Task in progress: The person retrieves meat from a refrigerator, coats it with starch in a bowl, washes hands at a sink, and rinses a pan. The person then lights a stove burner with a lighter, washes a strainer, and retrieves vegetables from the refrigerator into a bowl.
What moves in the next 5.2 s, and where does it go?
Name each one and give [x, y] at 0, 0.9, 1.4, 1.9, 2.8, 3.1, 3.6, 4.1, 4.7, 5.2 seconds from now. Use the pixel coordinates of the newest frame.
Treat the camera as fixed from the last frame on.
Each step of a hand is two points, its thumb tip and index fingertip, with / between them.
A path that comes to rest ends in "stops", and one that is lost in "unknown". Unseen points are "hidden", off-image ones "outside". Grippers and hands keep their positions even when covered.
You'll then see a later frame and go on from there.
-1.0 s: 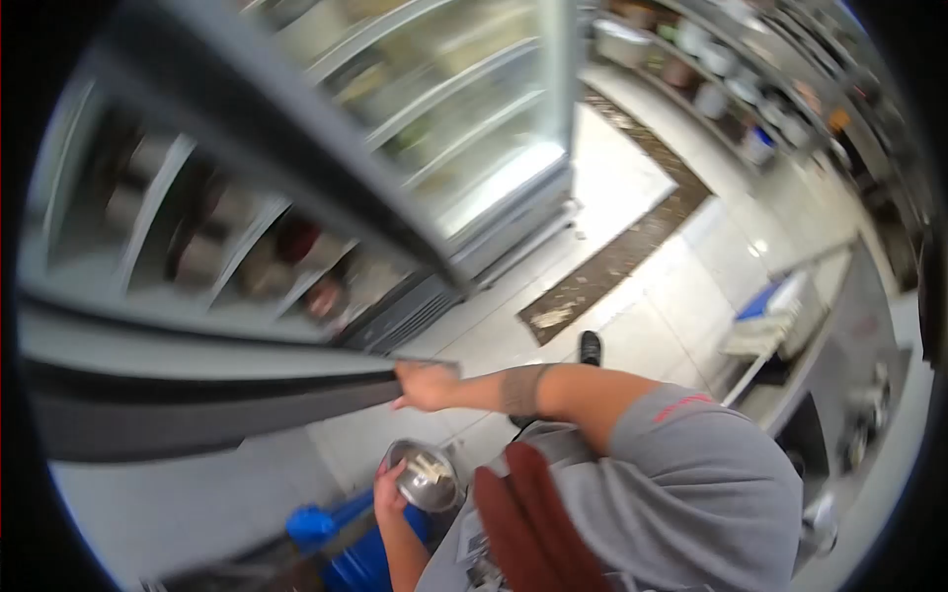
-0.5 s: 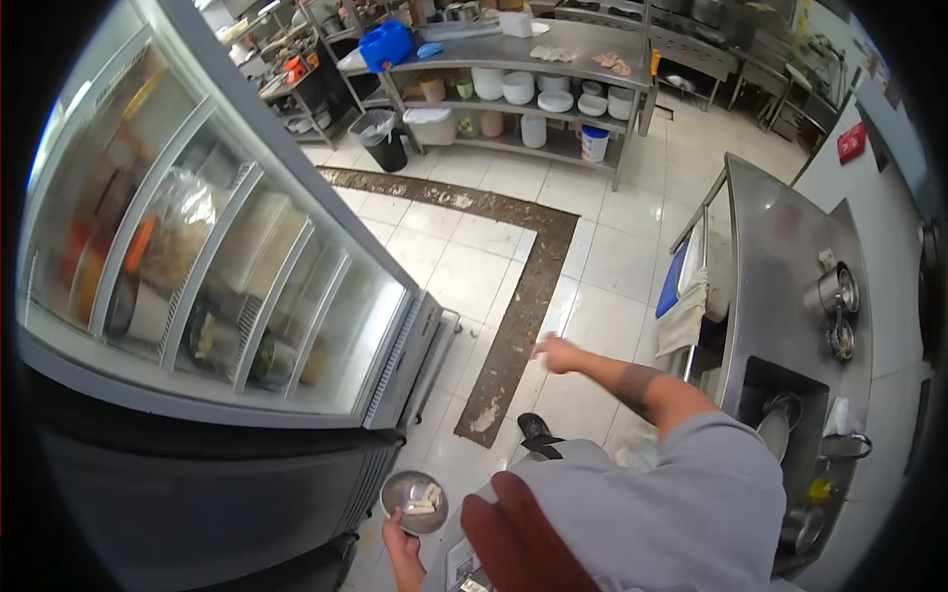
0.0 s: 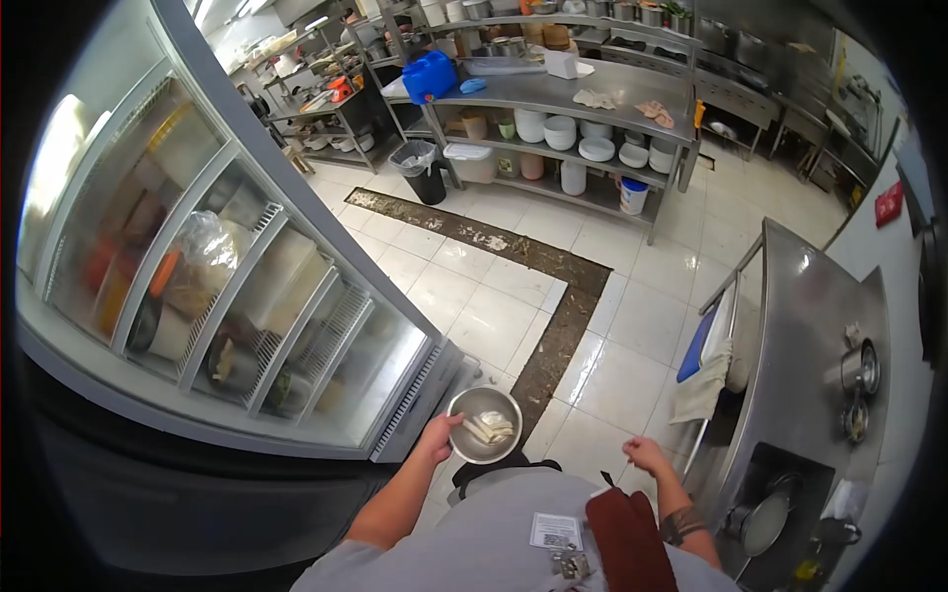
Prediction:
steel bowl with a few pale strips: [483, 425] [537, 245] [595, 247] [593, 243] [463, 221] [422, 230] [373, 222] [352, 158] [342, 132] [322, 123]
left hand: [461, 414]/[464, 409] [530, 228]/[536, 237] [591, 233]/[596, 244] [588, 228]/[595, 238] [444, 222]/[452, 228] [407, 230]/[416, 233] [360, 224]/[368, 227] [341, 159]/[344, 163] [333, 132]/[335, 136] [314, 123]/[317, 126]
right hand: [624, 447]/[624, 447] [644, 399]/[650, 407] [665, 444]/[663, 451] [700, 348]/[699, 356] [623, 251]/[626, 257] [584, 208]/[588, 213] [413, 146]/[415, 149] [456, 149]/[461, 150] [383, 131]/[386, 133] [322, 102]/[324, 101]

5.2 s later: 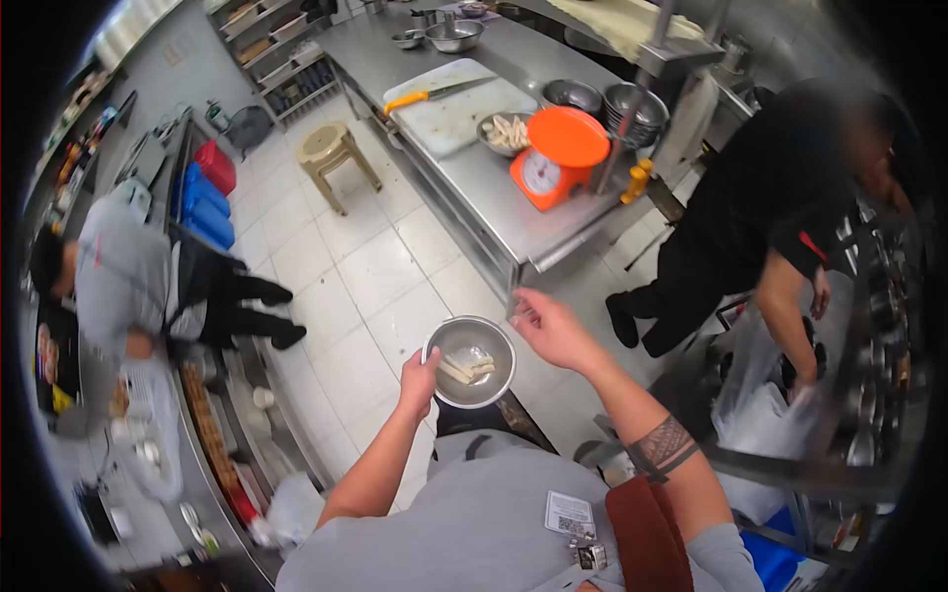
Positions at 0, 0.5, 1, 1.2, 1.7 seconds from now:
steel bowl with a few pale strips: [470, 361] [425, 183] [433, 171] [439, 168] [445, 161]
small bunch of pale food strips: [496, 135] [496, 135] [495, 131] [495, 125] [452, 173]
left hand: [437, 348]/[443, 348] [403, 169]/[410, 177] [415, 157]/[422, 167] [421, 153]/[428, 163] [424, 148]/[432, 157]
right hand: [518, 319]/[520, 296] [475, 132]/[486, 125] [468, 123]/[486, 133] [475, 112]/[488, 127] [488, 125]/[492, 127]

